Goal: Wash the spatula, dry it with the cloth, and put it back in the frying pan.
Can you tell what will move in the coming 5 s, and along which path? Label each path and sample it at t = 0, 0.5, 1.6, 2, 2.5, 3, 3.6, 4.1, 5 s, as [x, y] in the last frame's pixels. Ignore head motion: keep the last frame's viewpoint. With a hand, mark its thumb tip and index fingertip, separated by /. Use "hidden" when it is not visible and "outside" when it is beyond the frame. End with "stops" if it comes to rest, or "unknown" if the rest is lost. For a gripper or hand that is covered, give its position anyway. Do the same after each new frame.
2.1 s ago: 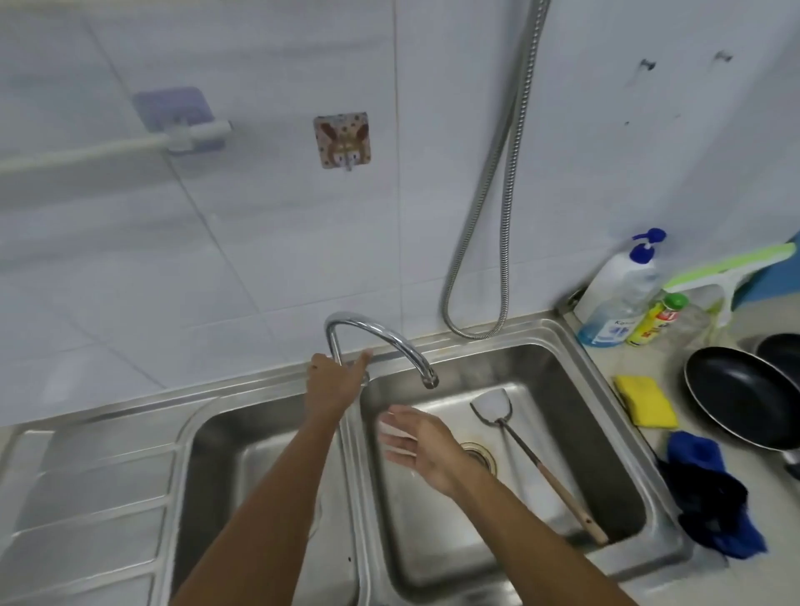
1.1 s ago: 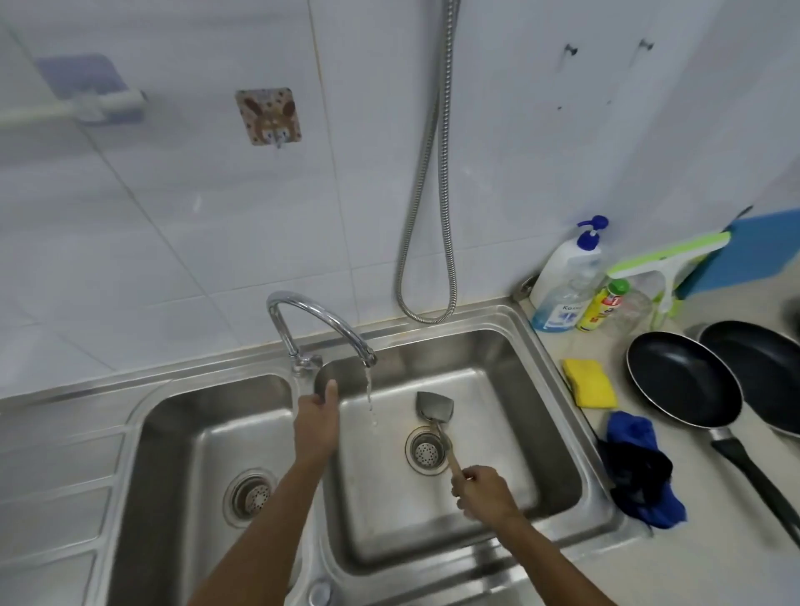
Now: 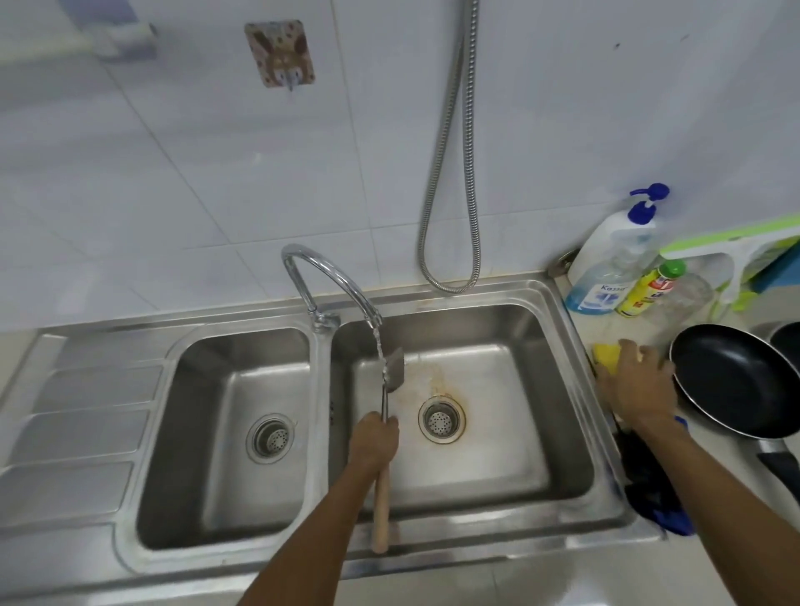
metal spatula with wooden handle: [382, 447] [382, 437] [389, 443] [407, 413] [431, 410] [438, 430] [459, 430] [458, 411] [395, 451]
yellow sponge: [608, 357] [522, 351] [453, 349] [452, 336] [432, 368] [557, 350] [596, 334] [610, 347] [610, 347]
left hand: [394, 415]/[391, 431] [394, 424]/[399, 421] [409, 411]/[402, 409] [411, 414]/[412, 405] [439, 408]/[430, 401] [457, 402]/[454, 421] [471, 408]/[476, 419] [447, 382]/[470, 402] [330, 324]/[288, 302]
right hand: [602, 379]/[628, 359] [518, 364]/[529, 349] [460, 340]/[460, 339] [463, 334]/[459, 331] [450, 377]/[448, 372] [561, 343]/[566, 348] [597, 355]/[607, 338] [455, 388]/[453, 419] [404, 432]/[390, 453]

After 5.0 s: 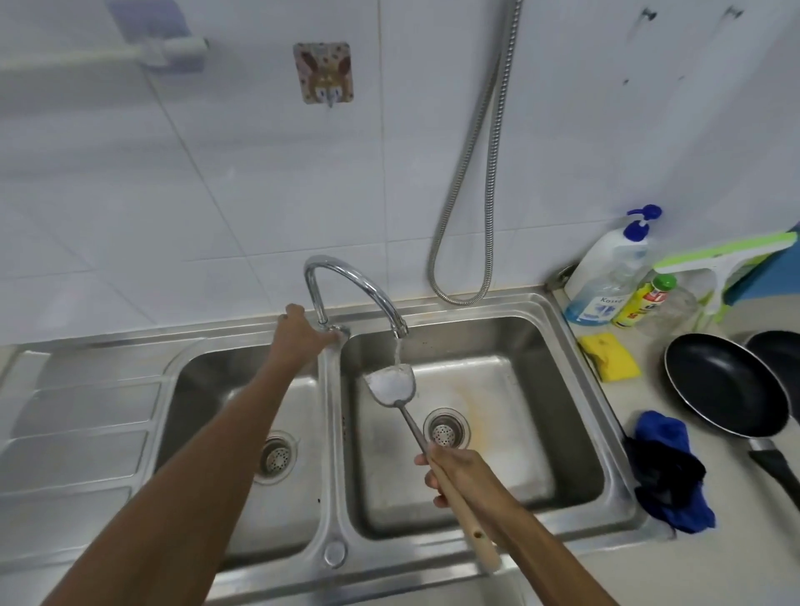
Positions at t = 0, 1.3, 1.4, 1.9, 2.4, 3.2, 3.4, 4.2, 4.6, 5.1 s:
metal spatula with wooden handle: [431, 460] [458, 456] [461, 455] [470, 453] [503, 455] [486, 454] [492, 455] [468, 456] [460, 446] [456, 452]
blue and black cloth: [668, 471] [668, 471] [668, 471] [668, 471] [668, 471] [610, 437] [513, 398] [498, 366] [493, 436] [496, 390]
left hand: [347, 336]/[301, 315] [348, 335]/[317, 307] [348, 331]/[318, 311] [367, 327]/[320, 313] [497, 435]/[508, 448] [491, 431]/[503, 440] [501, 425]/[508, 444] [473, 422]/[481, 439] [462, 425]/[471, 443] [475, 432]/[461, 454]
right hand: [431, 442]/[417, 464] [457, 458]/[459, 471] [458, 456]/[454, 471] [467, 442]/[457, 459] [510, 442]/[500, 463] [594, 409]/[595, 385] [501, 390]/[490, 363] [500, 354]/[500, 325] [466, 409]/[455, 388] [486, 350]/[484, 333]

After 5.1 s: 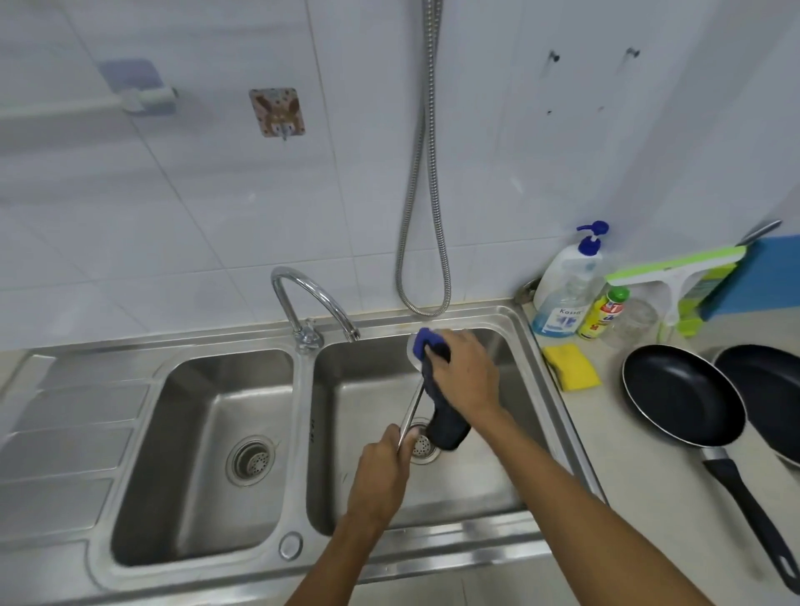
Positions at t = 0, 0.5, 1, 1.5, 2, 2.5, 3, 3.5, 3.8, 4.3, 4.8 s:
metal spatula with wooden handle: [399, 447] [406, 440] [388, 448] [393, 431] [393, 435] [413, 433] [476, 450] outside outside outside outside
blue and black cloth: [438, 390] [418, 390] [476, 415] [598, 410] [611, 443] [622, 467] [622, 467] [622, 467] [622, 467] hidden hidden
left hand: [416, 429]/[404, 450] [419, 428]/[405, 444] [403, 432]/[393, 449] [411, 398]/[403, 424] [401, 414]/[413, 426] [425, 409]/[424, 412] [487, 439]/[475, 449] outside outside outside outside
right hand: [431, 353]/[432, 338] [419, 393]/[413, 366] [473, 379]/[472, 372] [596, 385]/[604, 376] [577, 455]/[603, 424] [404, 477]/[408, 477] [497, 517]/[487, 479] outside outside outside outside

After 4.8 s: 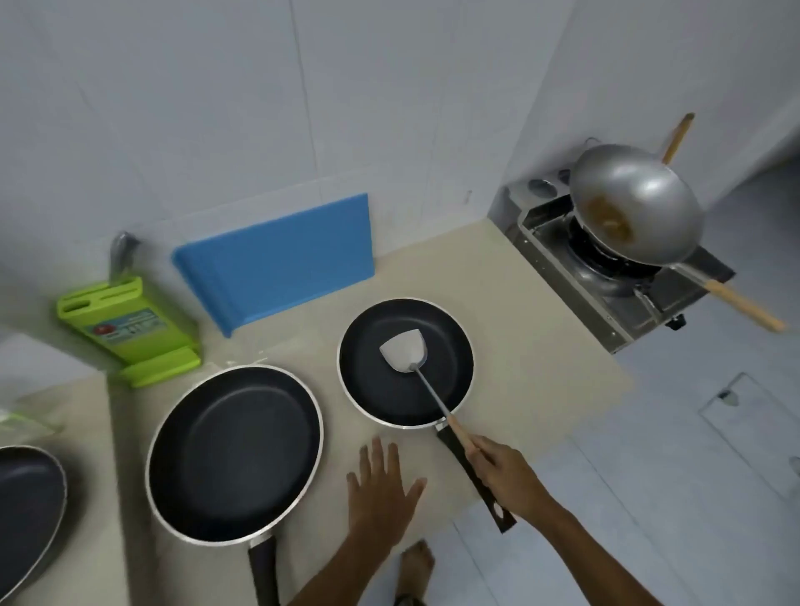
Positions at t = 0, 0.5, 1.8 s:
metal spatula with wooden handle: [441, 405] [438, 395] [427, 392]
left hand: [421, 473]/[389, 439] [408, 451]/[370, 421] [409, 453]/[372, 421]
right hand: [467, 447]/[455, 439] [466, 440]/[459, 441] [454, 437]/[462, 436]

